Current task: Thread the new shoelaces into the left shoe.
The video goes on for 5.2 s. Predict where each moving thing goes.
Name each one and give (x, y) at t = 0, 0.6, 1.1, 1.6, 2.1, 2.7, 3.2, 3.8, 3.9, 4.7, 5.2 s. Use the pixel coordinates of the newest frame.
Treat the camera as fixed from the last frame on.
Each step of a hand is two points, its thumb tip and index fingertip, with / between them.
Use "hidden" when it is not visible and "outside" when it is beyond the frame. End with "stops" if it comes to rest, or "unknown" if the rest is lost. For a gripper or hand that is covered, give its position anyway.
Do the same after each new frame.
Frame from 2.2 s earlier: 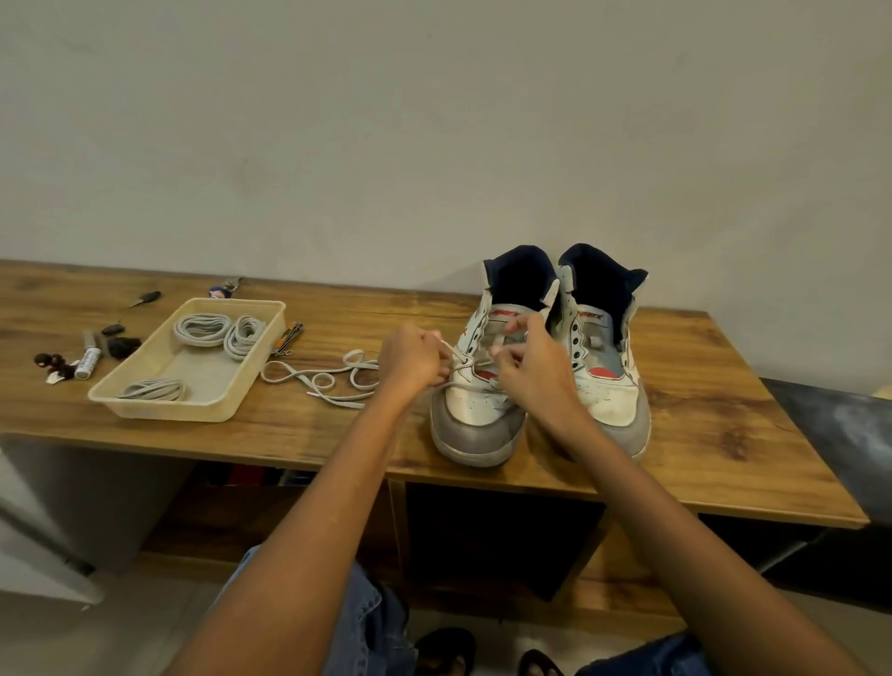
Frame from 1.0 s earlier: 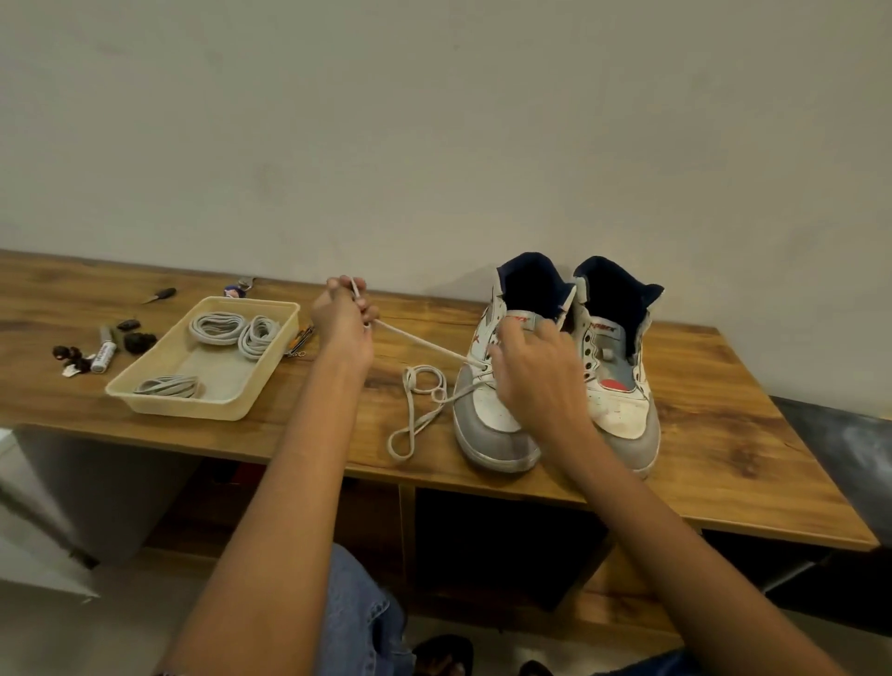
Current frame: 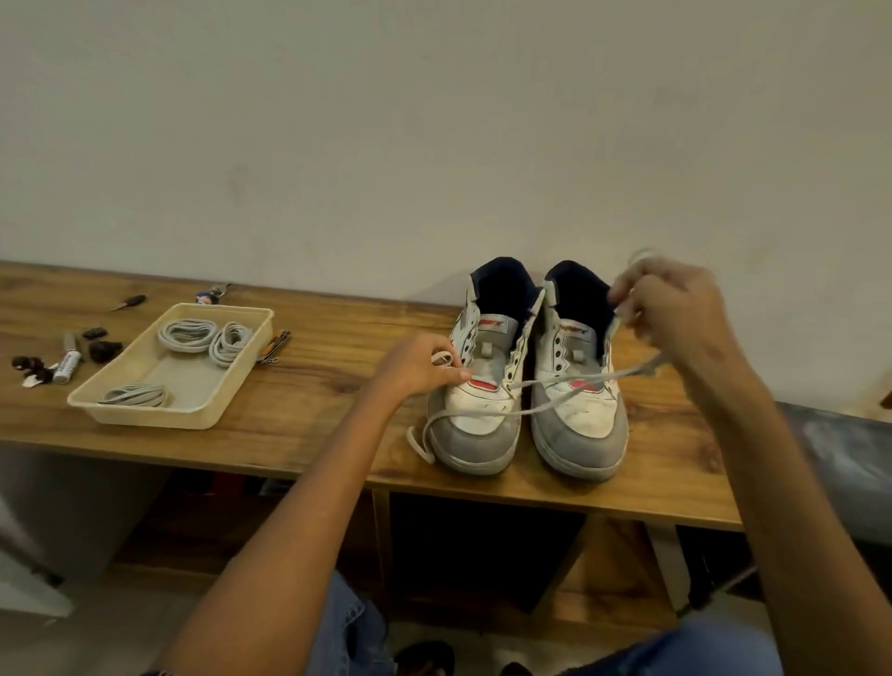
long white shoelace: (555, 390) (458, 415) (437, 407) (441, 419) (437, 422) (435, 417) (389, 375) (524, 379) (535, 366) outside outside
white and grey high-top sneaker: (488, 368) (465, 360) stops
left hand: (472, 374)/(462, 368) (379, 334)/(394, 340) (413, 346)/(414, 349) (344, 294)/(350, 297) (451, 364)/(444, 371) (374, 326)/(367, 328) (347, 311)/(353, 325) (425, 253)/(437, 247) (444, 188)/(459, 183) unknown
right hand: (635, 287)/(612, 296) (476, 389)/(511, 383) (475, 361)/(506, 362) (477, 365)/(501, 360) (475, 363)/(502, 357) (476, 365)/(508, 350) (426, 365)/(443, 370) (575, 209)/(537, 241) (584, 146)/(543, 188) unknown

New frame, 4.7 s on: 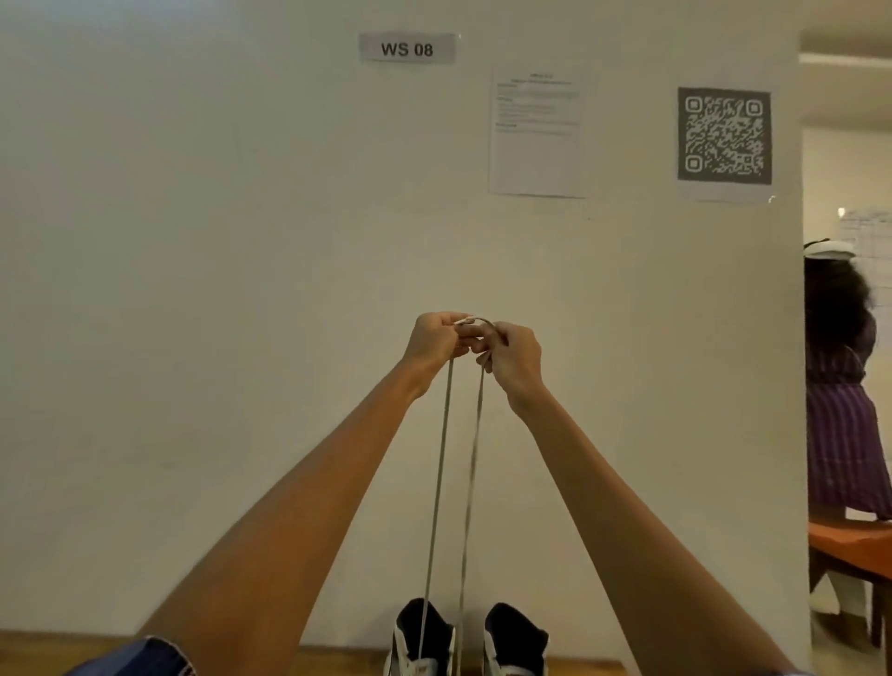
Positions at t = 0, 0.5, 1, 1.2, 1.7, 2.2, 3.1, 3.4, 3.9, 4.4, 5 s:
long white shoelace: (470, 495) (468, 475) (477, 486) (515, 575) outside outside outside outside (474, 490) (483, 502) outside
white and grey high-top sneaker: (422, 644) (422, 644) (422, 644) (422, 644) outside outside stops
left hand: (461, 339)/(475, 326) (453, 292)/(464, 309) (445, 293)/(461, 303) (418, 363)/(435, 373) outside outside outside (440, 527)/(449, 529) (483, 294)/(497, 296) (500, 300)/(508, 301) (420, 557)/(415, 571)
right hand: (491, 331)/(472, 341) (485, 310)/(480, 315) (499, 307)/(486, 318) (509, 362)/(501, 373) outside outside outside (451, 535)/(449, 529) (485, 307)/(479, 309) (499, 306)/(501, 309) (482, 585)/(470, 587)

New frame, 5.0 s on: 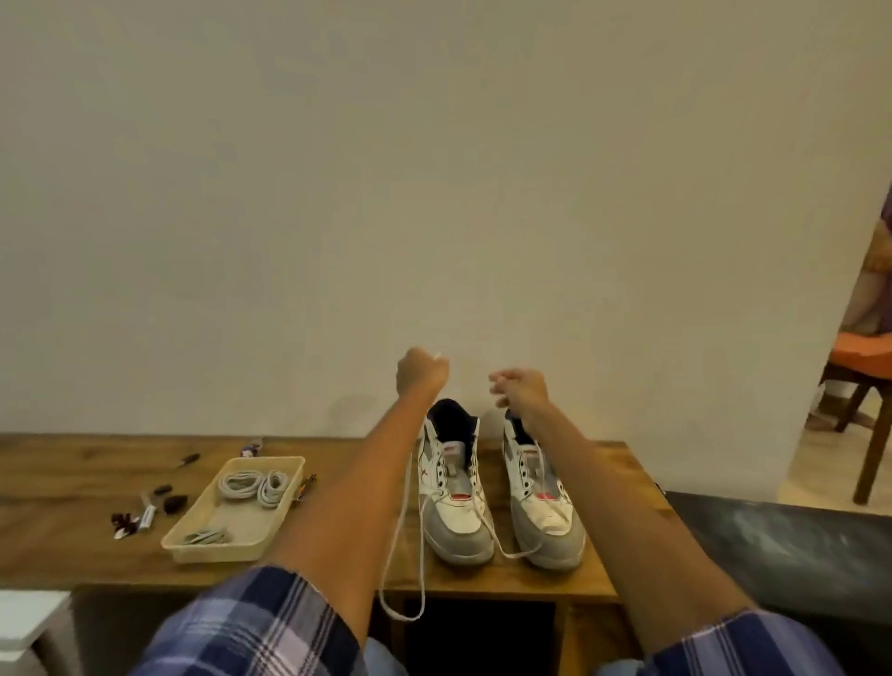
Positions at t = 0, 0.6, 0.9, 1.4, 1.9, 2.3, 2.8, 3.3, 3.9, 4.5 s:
long white shoelace: (421, 537) (495, 561) (497, 564) (496, 561) (488, 381) (492, 282) (484, 277) (486, 284) (486, 283) (420, 515)
white and grey high-top sneaker: (454, 484) (452, 480) (454, 479) (452, 479) (446, 440) stops
left hand: (441, 360)/(437, 372) (459, 484)/(432, 488) (460, 486)/(433, 486) (452, 484)/(432, 490) (456, 256)/(478, 264) (490, 28)/(524, 16) (492, 20)/(509, 11) (488, 26)/(509, 15) (477, 24)/(502, 10) (395, 380)/(410, 388)
right hand: (502, 382)/(491, 383) (467, 486)/(485, 494) (486, 485)/(496, 488) (487, 472)/(498, 479) (490, 244)/(485, 235) (510, 11)/(505, 2) (486, 8)/(523, 16) outside/(525, 6) (490, 7)/(523, 12) (518, 335)/(514, 336)

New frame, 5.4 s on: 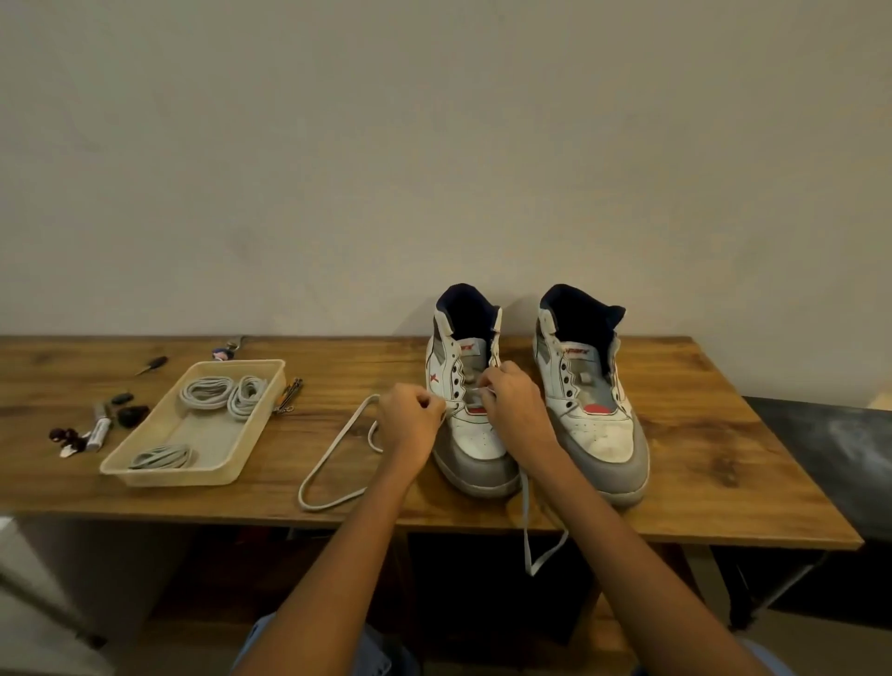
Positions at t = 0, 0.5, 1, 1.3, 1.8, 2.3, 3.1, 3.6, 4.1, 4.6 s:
long white shoelace: (341, 439) (347, 434) (345, 434) (344, 436) (347, 433) (440, 421) (423, 453) (407, 450) (409, 452) (415, 449)
left hand: (435, 400)/(442, 413) (457, 389)/(461, 410) (451, 388)/(458, 402) (447, 385)/(452, 393) (445, 388)/(454, 395) (358, 334)/(379, 336) (456, 374)/(431, 361) (323, 340)/(317, 339) (448, 400)/(442, 393) (409, 374)/(426, 366)
right hand: (482, 382)/(482, 379) (476, 381)/(477, 379) (464, 387)/(463, 386) (469, 384)/(465, 384) (463, 384)/(461, 379) (498, 370)/(484, 367) (504, 363)/(488, 361) (508, 360)/(491, 360) (496, 362)/(486, 363) (471, 388)/(462, 386)

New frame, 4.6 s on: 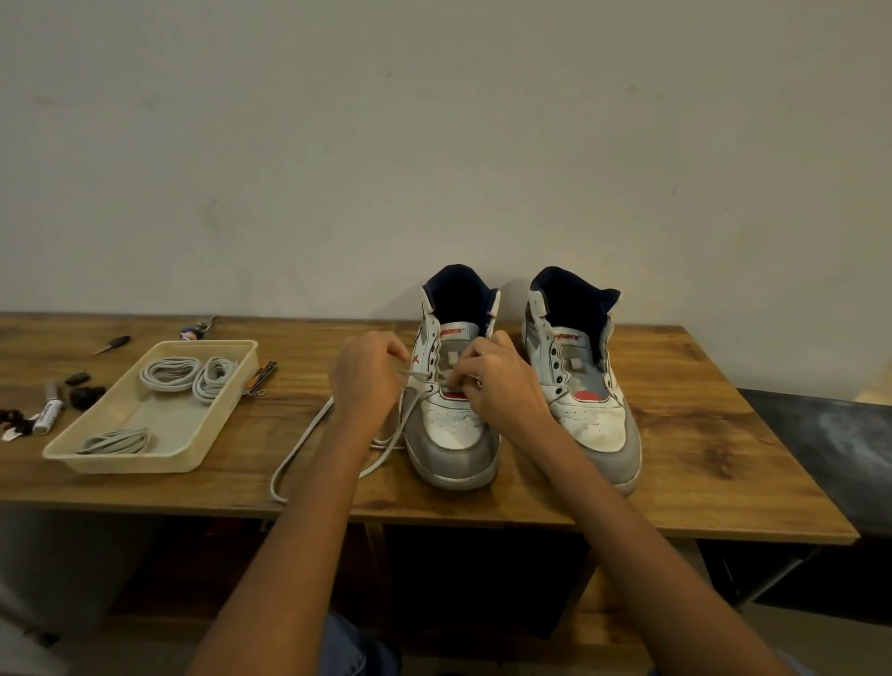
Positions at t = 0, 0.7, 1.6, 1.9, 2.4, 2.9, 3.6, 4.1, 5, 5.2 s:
long white shoelace: (394, 436) (392, 439) (392, 443) (394, 440) (400, 436) (398, 446) (369, 448) (402, 409) (410, 460) (391, 411)
left hand: (389, 356)/(408, 348) (413, 369)/(412, 365) (400, 363)/(408, 360) (433, 367)/(430, 362) (415, 350)/(413, 349) (435, 367)/(431, 365) (429, 393)/(422, 417) (416, 326)/(409, 296) (481, 318)/(498, 358) (419, 304)/(418, 335)
right hand: (456, 372)/(446, 370) (462, 370)/(459, 366) (459, 370)/(452, 361) (449, 369)/(448, 361) (463, 368)/(459, 364) (459, 373)/(454, 367) (494, 352)/(484, 325) (415, 348)/(423, 324) (475, 335)/(476, 337) (517, 329)/(519, 337)

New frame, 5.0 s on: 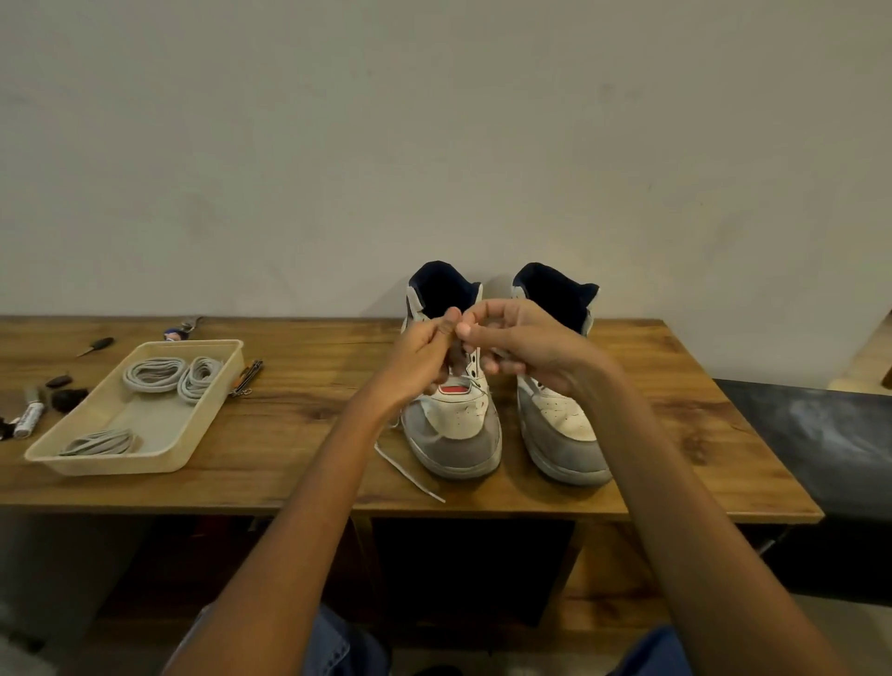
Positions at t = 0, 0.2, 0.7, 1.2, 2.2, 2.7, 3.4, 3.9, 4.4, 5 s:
long white shoelace: (394, 453) (375, 405) (390, 468) (362, 406) (358, 405) (359, 405) (363, 405) (445, 376) (435, 388) (509, 358)
left hand: (462, 313)/(479, 352) (402, 300)/(401, 331) (449, 336)/(455, 329) (458, 355)/(459, 347) (461, 367)/(466, 361) (463, 365)/(465, 358) (467, 362)/(469, 354) (438, 334)/(417, 319) (446, 344)/(428, 335) (444, 347)/(430, 338)
right hand: (456, 330)/(457, 332) (497, 323)/(499, 331) (465, 324)/(465, 335) (474, 357)/(473, 376) (478, 358)/(472, 366) (479, 359)/(473, 365) (474, 359)/(470, 369) (484, 363)/(478, 366) (498, 310)/(499, 323) (667, 232)/(642, 243)

